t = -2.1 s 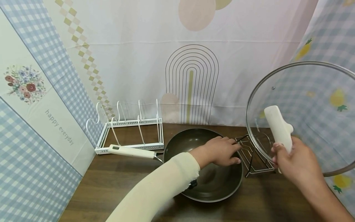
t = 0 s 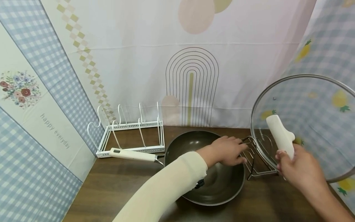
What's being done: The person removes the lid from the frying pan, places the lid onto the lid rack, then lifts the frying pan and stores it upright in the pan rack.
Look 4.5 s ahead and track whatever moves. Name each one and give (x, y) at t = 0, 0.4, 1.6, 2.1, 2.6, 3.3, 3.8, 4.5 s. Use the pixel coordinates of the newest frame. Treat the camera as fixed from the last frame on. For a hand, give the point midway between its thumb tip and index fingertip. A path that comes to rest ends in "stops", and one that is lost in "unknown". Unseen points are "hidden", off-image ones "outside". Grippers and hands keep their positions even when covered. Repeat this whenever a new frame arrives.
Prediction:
glass lid with white handle: (308, 128) (307, 129) (303, 131) (303, 132) (303, 132) (306, 140) (310, 145) (307, 143)
left hand: (249, 155) (249, 152) (251, 150) (254, 149) (254, 148) (255, 152) (257, 154) (257, 155)
right hand: (282, 150) (281, 151) (279, 153) (278, 153) (278, 154) (279, 162) (281, 166) (280, 165)

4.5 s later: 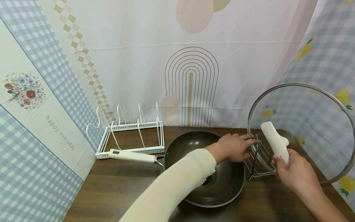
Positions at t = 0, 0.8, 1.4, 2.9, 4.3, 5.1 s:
glass lid with white handle: (302, 134) (299, 135) (299, 139) (296, 139) (292, 139) (291, 139)
right hand: (278, 155) (276, 156) (275, 160) (274, 161) (271, 161) (270, 159)

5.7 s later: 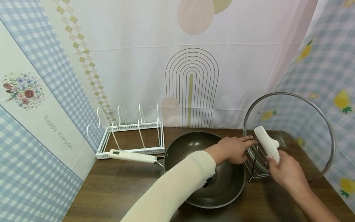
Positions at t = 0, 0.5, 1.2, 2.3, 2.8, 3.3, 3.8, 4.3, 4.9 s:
right hand: (270, 157) (270, 157) (269, 154) (269, 155) (271, 155) (271, 155) (270, 155) (278, 155) (280, 153)

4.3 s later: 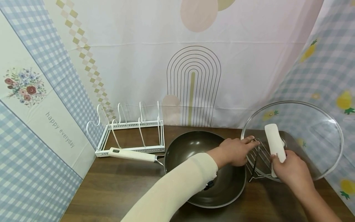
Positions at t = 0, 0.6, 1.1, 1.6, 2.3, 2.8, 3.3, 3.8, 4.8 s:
left hand: (254, 149) (255, 152) (247, 153) (227, 149) (201, 152) (184, 152) (169, 152) (161, 154) (159, 159)
right hand: (279, 155) (281, 153) (278, 151) (263, 152) (247, 160) (244, 161) (242, 165) (243, 168) (242, 168)

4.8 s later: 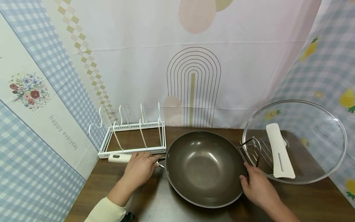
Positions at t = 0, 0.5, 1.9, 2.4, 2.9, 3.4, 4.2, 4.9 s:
dark frying pan with white handle: (206, 170) (205, 170) (205, 159) (204, 159) (205, 158) (205, 158) (204, 155) (204, 152)
right hand: (244, 169) (245, 174) (242, 160) (242, 160) (240, 166) (239, 171) (239, 165) (236, 168)

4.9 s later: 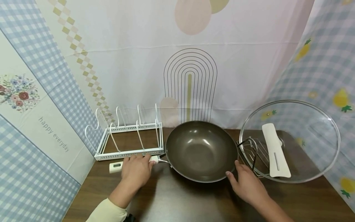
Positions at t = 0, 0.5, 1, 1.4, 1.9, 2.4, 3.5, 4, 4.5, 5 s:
dark frying pan with white handle: (202, 152) (201, 148) (201, 145) (201, 145) (200, 145) (200, 144) (199, 141) (199, 140) (198, 139) (196, 139)
left hand: (153, 160) (155, 160) (157, 160) (150, 161) (144, 170) (149, 175) (169, 190) (179, 195) (188, 198) (198, 199)
right hand: (232, 166) (229, 166) (223, 172) (224, 171) (225, 170) (222, 171) (218, 170) (216, 170) (218, 167) (220, 164)

